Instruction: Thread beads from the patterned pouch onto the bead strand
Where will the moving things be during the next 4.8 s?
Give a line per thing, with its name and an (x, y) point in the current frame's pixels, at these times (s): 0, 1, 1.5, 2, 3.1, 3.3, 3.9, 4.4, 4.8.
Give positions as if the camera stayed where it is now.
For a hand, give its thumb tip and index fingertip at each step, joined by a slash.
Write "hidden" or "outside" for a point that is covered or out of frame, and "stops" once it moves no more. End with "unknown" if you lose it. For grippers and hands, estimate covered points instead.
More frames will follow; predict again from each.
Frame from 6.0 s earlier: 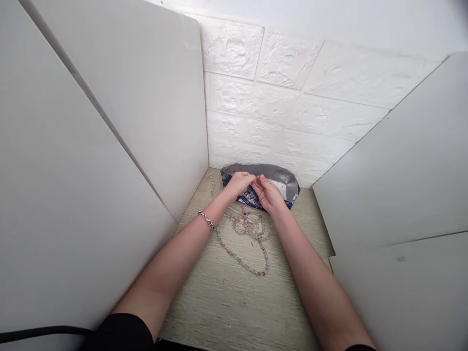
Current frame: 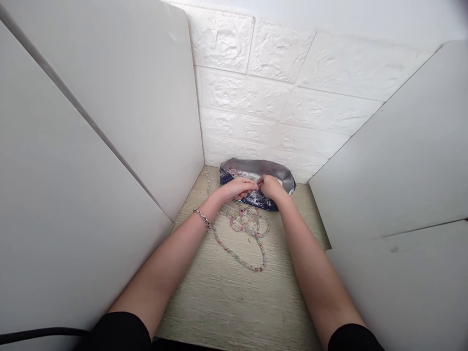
left hand: (259, 188)/(254, 191) (257, 182)/(255, 185) (254, 180)/(247, 183) stops
right hand: (262, 184)/(258, 184) (269, 171)/(271, 169) (263, 170)/(261, 171) (260, 172)/(257, 175) (258, 173)/(258, 176) (257, 173)/(258, 176) (256, 175)/(257, 176) stops

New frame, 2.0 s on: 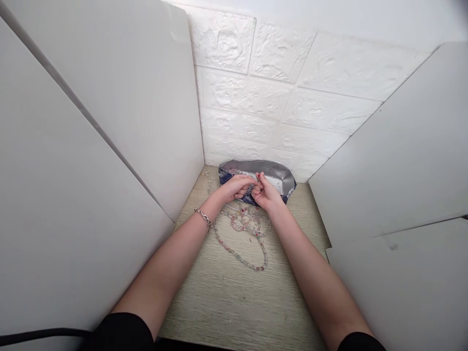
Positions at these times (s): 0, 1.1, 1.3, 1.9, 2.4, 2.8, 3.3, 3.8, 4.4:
left hand: (257, 181)/(253, 185) (255, 181)/(251, 184) (254, 181)/(249, 184) (254, 181)/(249, 184) (255, 181)/(249, 183) (254, 180)/(251, 183) (250, 174)/(256, 178) (255, 179)/(250, 183) (255, 178)/(252, 182)
right hand: (261, 171)/(258, 175) (259, 172)/(259, 175) (258, 173)/(259, 175) (257, 174)/(258, 175) (255, 175)/(257, 177) (254, 177)/(256, 176) (253, 175)/(252, 171) (257, 184)/(257, 174) (262, 176)/(260, 177)

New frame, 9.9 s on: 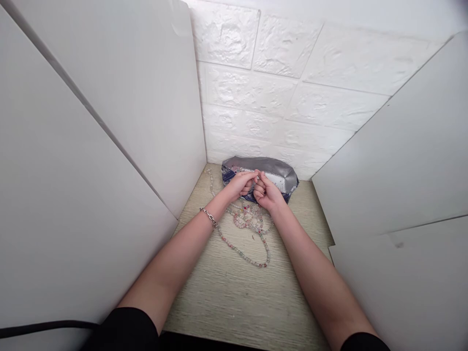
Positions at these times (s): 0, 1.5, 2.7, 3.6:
clear thread with small beads: (258, 175) (257, 175) (260, 177) (263, 185)
right hand: (260, 172)/(257, 173) (259, 173)/(256, 171) (283, 153)/(275, 152) (284, 162)/(276, 162)

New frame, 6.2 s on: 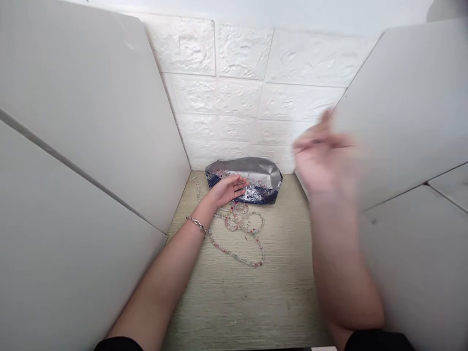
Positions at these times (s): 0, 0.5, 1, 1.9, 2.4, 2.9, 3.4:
right hand: (311, 141)/(311, 124) (251, 177)/(251, 174) (247, 175)/(246, 177) (245, 177)/(244, 178) stops

